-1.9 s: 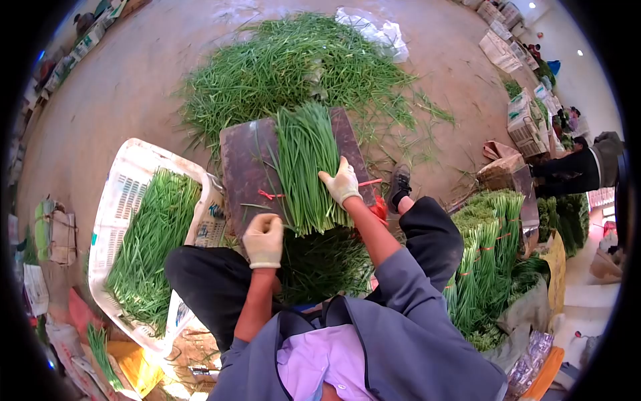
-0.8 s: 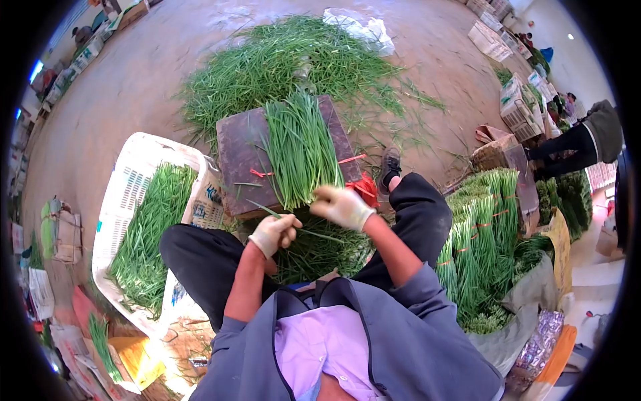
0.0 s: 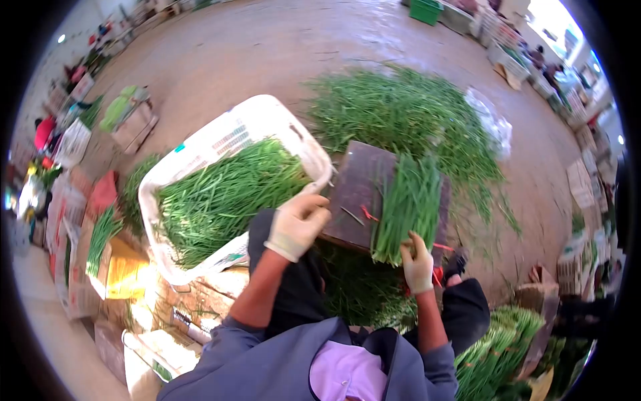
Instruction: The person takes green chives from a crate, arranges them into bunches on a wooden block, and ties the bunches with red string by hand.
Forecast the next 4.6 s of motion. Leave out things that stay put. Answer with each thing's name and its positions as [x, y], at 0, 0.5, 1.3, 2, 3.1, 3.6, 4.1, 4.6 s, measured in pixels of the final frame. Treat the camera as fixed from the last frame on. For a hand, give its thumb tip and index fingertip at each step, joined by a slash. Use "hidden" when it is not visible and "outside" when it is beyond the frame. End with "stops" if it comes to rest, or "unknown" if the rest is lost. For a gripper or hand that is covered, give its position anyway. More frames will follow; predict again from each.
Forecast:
handful of green chives: hidden hidden [280, 198] [260, 192] [265, 197] [297, 166] [323, 156] [319, 201]
left hand: [324, 213]/[323, 203] [255, 196]/[248, 186] [287, 205]/[279, 180] [273, 194]/[257, 167] [265, 192]/[269, 184] [267, 199]/[268, 182] [294, 194]/[349, 202] [325, 187]/[337, 162]
right hand: [403, 249]/[411, 233] [356, 277]/[358, 261] [339, 268]/[340, 251] [259, 167]/[272, 161] [255, 165]/[257, 156] [326, 139]/[329, 124] [377, 157]/[396, 144] [374, 294]/[385, 267]

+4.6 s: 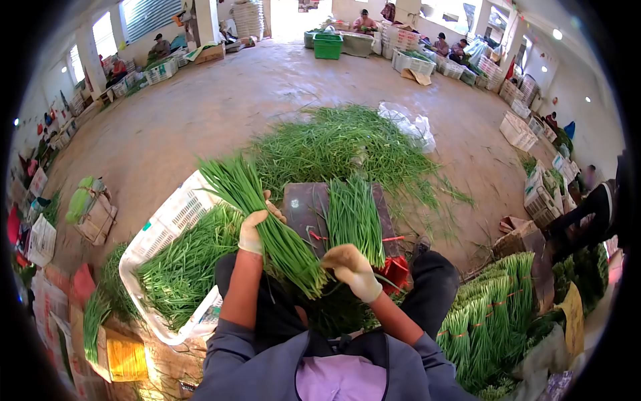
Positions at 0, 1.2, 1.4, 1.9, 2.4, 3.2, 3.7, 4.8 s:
handful of green chives: [264, 227] [271, 221] [268, 220] [277, 225] [270, 226] [268, 223] [271, 225] [252, 218]
left hand: [264, 213]/[268, 194] [269, 218]/[275, 201] [270, 220]/[276, 202] [267, 218]/[275, 198] [254, 217]/[260, 198] [258, 218]/[264, 197] [256, 216]/[262, 196] [252, 207]/[252, 202]
right hand: [329, 278]/[329, 255] [311, 271]/[319, 243] [311, 285]/[317, 279] [324, 258]/[326, 245] [346, 302]/[347, 297] [327, 280]/[327, 277] [319, 258]/[317, 253] [337, 273]/[336, 273]

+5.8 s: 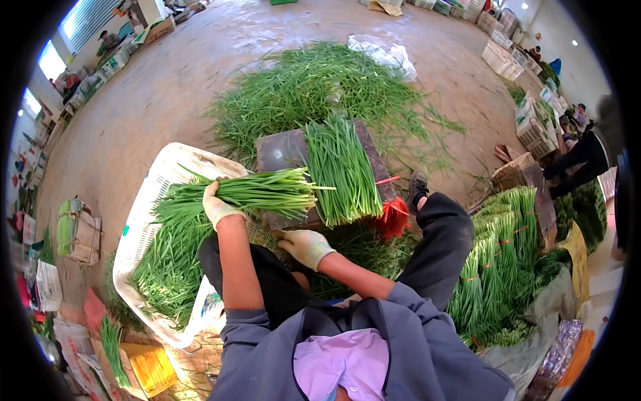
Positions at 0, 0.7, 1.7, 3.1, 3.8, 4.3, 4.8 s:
handful of green chives: [236, 194] [244, 189] [246, 185] [238, 189] [249, 190] stops
right hand: [279, 245]/[286, 238] [290, 240]/[294, 236] [292, 229]/[298, 211] [337, 271]/[338, 265] [340, 190]/[335, 186] [335, 213]/[332, 212] [330, 224]/[329, 218]

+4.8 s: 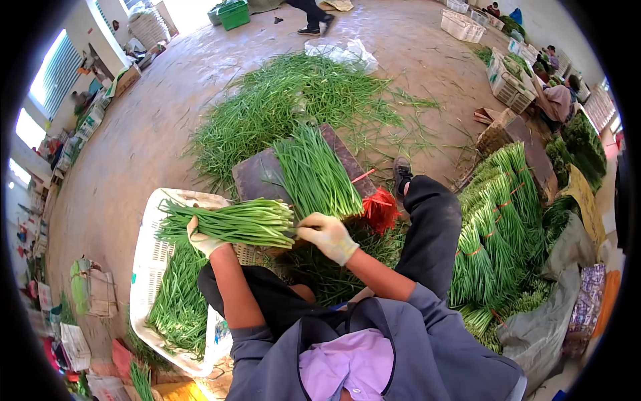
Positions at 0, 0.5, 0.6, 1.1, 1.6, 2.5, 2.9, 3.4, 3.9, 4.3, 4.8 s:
handful of green chives: [228, 223] [224, 232] [226, 236] [233, 230] [289, 159] [310, 169] hidden hidden hidden hidden hidden
yellowish chive leaf: hidden hidden hidden hidden hidden hidden hidden hidden [341, 153] [292, 156] [310, 149]
left hand: [193, 218]/[196, 205] [188, 225]/[188, 195] [187, 226]/[188, 193] [206, 222]/[212, 184] [282, 152]/[289, 144] [318, 184]/[296, 185] [311, 192]/[294, 186] [319, 193]/[296, 185] [320, 190]/[296, 186] [327, 192]/[298, 185] [297, 187]/[293, 188]
right hand: [303, 234]/[303, 229] [318, 234]/[315, 231] [312, 229]/[307, 226] [268, 256]/[271, 205] [298, 201]/[309, 176] [335, 195]/[345, 184] [318, 180]/[323, 177] [302, 181]/[308, 171] [337, 169]/[332, 176] [290, 165]/[297, 161] [312, 149]/[310, 151]

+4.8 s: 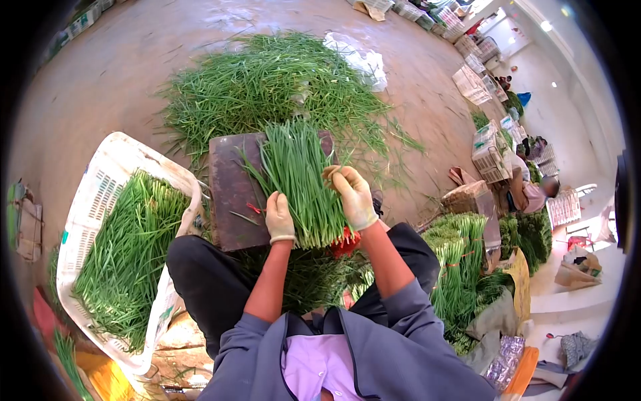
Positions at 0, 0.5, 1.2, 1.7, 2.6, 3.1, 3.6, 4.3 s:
left hand: [285, 196]/[277, 191] [302, 203]/[276, 190] [305, 206]/[280, 190] [306, 205]/[280, 190] [301, 204]/[277, 192] [317, 210]/[283, 191] [310, 207]/[282, 191] [309, 207]/[283, 190]
right hand: [333, 174]/[330, 174] [313, 222]/[319, 211] [308, 225]/[309, 221] [319, 295]/[318, 284] [283, 145]/[287, 142] [285, 135]/[282, 135] [312, 113]/[316, 101] [333, 139]/[332, 144]

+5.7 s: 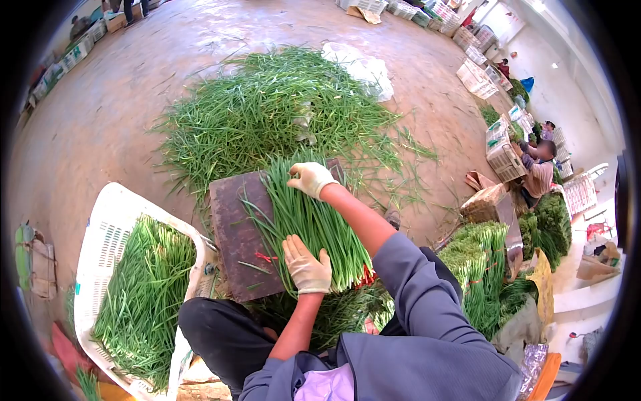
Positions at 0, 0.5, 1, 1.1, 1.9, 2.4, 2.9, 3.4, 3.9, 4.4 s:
left hand: [321, 252]/[292, 237] [321, 251]/[292, 237] [321, 252]/[293, 237] [321, 252]/[292, 237] [321, 251]/[292, 237] [320, 251]/[292, 236] [321, 249]/[292, 235] [273, 265]/[261, 262] [311, 248]/[278, 249] [323, 251]/[286, 247]
right hand: [290, 180]/[292, 174] [307, 168]/[308, 169] [296, 172]/[303, 179] [296, 171]/[301, 176] [315, 201]/[313, 200] [311, 205]/[312, 202] [377, 175]/[385, 164] [365, 255]/[370, 246] [337, 257]/[345, 243] [327, 270]/[336, 245]

